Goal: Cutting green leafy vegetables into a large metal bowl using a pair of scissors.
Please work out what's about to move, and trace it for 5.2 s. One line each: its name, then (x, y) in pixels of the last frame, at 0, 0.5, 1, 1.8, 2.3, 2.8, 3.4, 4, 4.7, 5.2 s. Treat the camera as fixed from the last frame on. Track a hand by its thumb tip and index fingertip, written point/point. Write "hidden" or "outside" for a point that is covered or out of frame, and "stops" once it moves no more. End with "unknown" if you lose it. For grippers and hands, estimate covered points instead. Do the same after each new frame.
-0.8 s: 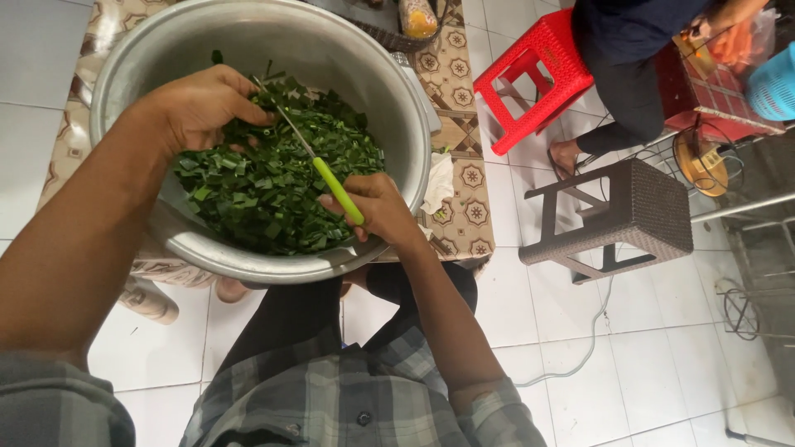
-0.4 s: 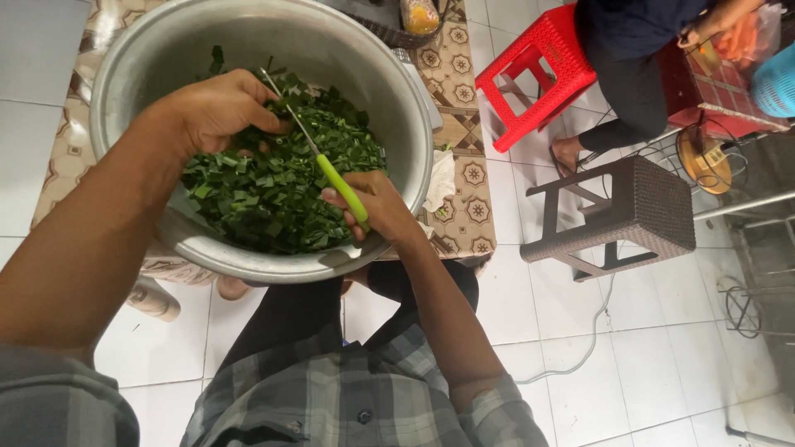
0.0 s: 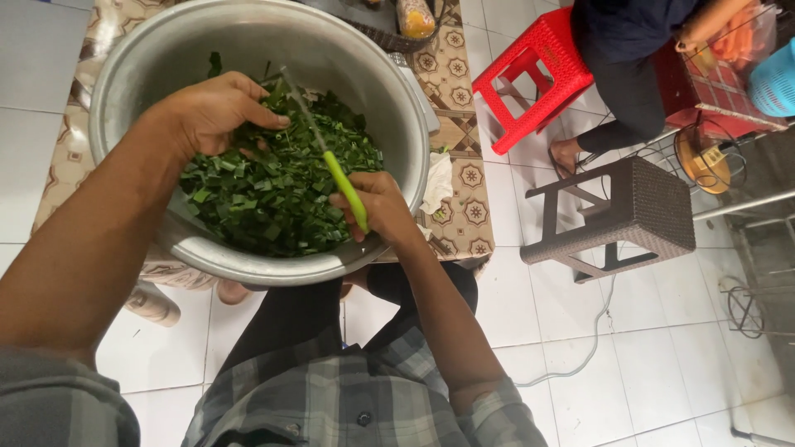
green-handled scissors: (328, 155) (317, 157) (332, 150) (342, 124) (335, 112) (342, 158) (324, 149) (329, 154) (321, 150) (316, 147)
handful of green leaves: (263, 124) (265, 124) (266, 123) (287, 142) (300, 153) (280, 115) (274, 114) (267, 105) stops
left hand: (290, 123)/(272, 124) (285, 117)/(255, 117) (282, 109)/(264, 95) (301, 134)/(290, 115) (307, 138)/(314, 137) (289, 103)/(289, 102) (298, 111)/(278, 103) (272, 96)/(268, 91) (277, 108)/(270, 97) (290, 99)/(279, 91)
right hand: (330, 199)/(345, 210) (314, 192)/(347, 214) (332, 185)/(338, 201) (323, 172)/(334, 189) (317, 156)/(327, 171) (339, 197)/(351, 216) (323, 189)/(335, 211) (330, 189)/(343, 212) (321, 196)/(338, 212) (313, 186)/(324, 206)

